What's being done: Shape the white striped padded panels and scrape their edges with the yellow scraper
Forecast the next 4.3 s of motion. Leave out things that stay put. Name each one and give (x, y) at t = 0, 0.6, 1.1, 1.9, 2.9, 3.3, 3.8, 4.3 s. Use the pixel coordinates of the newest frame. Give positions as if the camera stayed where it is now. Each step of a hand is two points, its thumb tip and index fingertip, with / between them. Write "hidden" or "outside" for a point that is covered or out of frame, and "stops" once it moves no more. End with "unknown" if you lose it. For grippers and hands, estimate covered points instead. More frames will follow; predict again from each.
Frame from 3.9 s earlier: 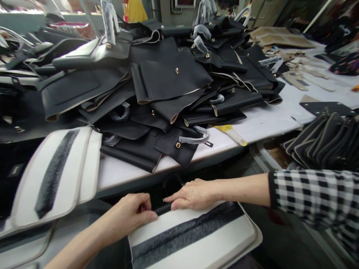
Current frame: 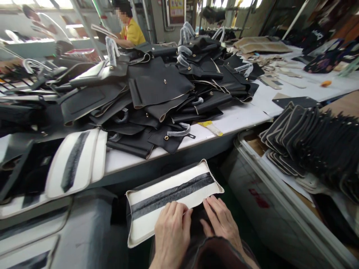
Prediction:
black bag with white striped padded panel: (173, 195) (182, 188) (187, 186) (194, 183) (187, 188) (185, 189) (185, 188) (187, 187)
left hand: (188, 210)/(188, 216) (184, 218)/(186, 210) (181, 209)/(184, 218) (178, 224)/(181, 217) (173, 221)/(170, 226) (171, 220)/(168, 228) (165, 224)/(157, 214) (158, 232)/(156, 232)
right hand: (205, 217)/(204, 201) (203, 216)/(201, 201) (195, 222)/(192, 207) (194, 215)/(185, 214) (196, 222)/(189, 214) (189, 229)/(181, 218) (187, 226)/(180, 216) (183, 232)/(176, 219)

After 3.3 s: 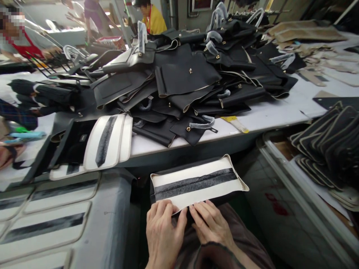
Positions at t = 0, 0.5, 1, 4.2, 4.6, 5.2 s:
black bag with white striped padded panel: (196, 183) (197, 182) (199, 181) (181, 190) (192, 185) (184, 186)
left hand: (182, 209)/(178, 216) (176, 212)/(170, 201) (169, 217)/(167, 217) (221, 215)/(229, 199) (218, 209)/(224, 198) unknown

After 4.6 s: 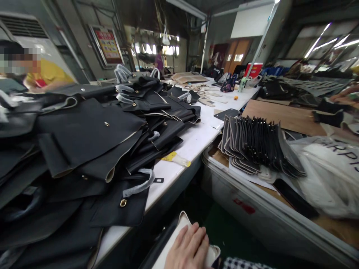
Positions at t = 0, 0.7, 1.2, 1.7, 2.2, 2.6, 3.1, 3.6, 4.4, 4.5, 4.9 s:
black bag with white striped padded panel: (171, 254) outside outside outside outside outside outside outside outside outside outside
yellow scraper: (176, 158) (174, 158) (199, 172) (231, 255) (230, 262) (229, 264) (230, 268) (229, 266) outside outside outside

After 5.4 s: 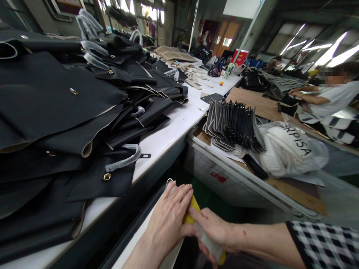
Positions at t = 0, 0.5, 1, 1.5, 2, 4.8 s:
black bag with white striped padded panel: (149, 238) (145, 242) (133, 247) (131, 252) (136, 256) (169, 223)
yellow scraper: (201, 230) (186, 238) (201, 251) (194, 201) (195, 202) (174, 178)
left hand: (202, 230)/(196, 192) (189, 207)/(189, 200) (180, 211)/(180, 200) (178, 217)/(181, 206) (187, 220)/(189, 210) (168, 191)/(167, 184)
right hand: (188, 206)/(196, 241) (180, 213)/(180, 241) outside (183, 206)/(185, 209) (187, 213)/(188, 215) (173, 177)/(182, 189)

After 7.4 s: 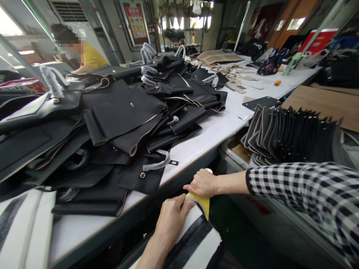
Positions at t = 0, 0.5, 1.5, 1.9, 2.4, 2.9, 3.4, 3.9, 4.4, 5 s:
black bag with white striped padded panel: (179, 247) (177, 243) (174, 261) (171, 255) (185, 236) (197, 221) (196, 221) (190, 230) (191, 228) (193, 226)
yellow scraper: (203, 198) (206, 202) (208, 200) (199, 190) (184, 199) (155, 215) (153, 225) (150, 231) (150, 230) (151, 226)
left hand: (191, 200)/(188, 210) (193, 190)/(190, 208) (199, 199)/(203, 200) (194, 199)/(189, 193) unknown
right hand: (184, 188)/(194, 188) (189, 190)/(199, 194) (199, 181)/(209, 197) (188, 178)/(195, 183) (165, 199)/(177, 196) (133, 231)/(150, 214) (131, 255)/(147, 224) outside/(147, 234) (134, 263)/(148, 234) (133, 257)/(150, 229)

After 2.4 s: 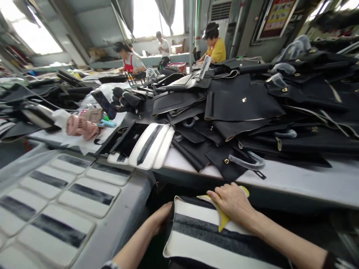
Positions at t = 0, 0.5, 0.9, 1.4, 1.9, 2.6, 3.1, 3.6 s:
black bag with white striped padded panel: (210, 236) (226, 240) (224, 240) (217, 238) (220, 239) (224, 240) (229, 237) (234, 233)
yellow scraper: (224, 209) (196, 195) (191, 200) (187, 200) (187, 200) (189, 198) (202, 205) (211, 183)
right hand: (209, 192)/(218, 201) (179, 189)/(192, 190) (172, 200)/(186, 194) (170, 211)/(183, 200) (171, 207)/(184, 201) (172, 203)/(187, 200) (183, 197)/(196, 202) (206, 171)/(204, 189)

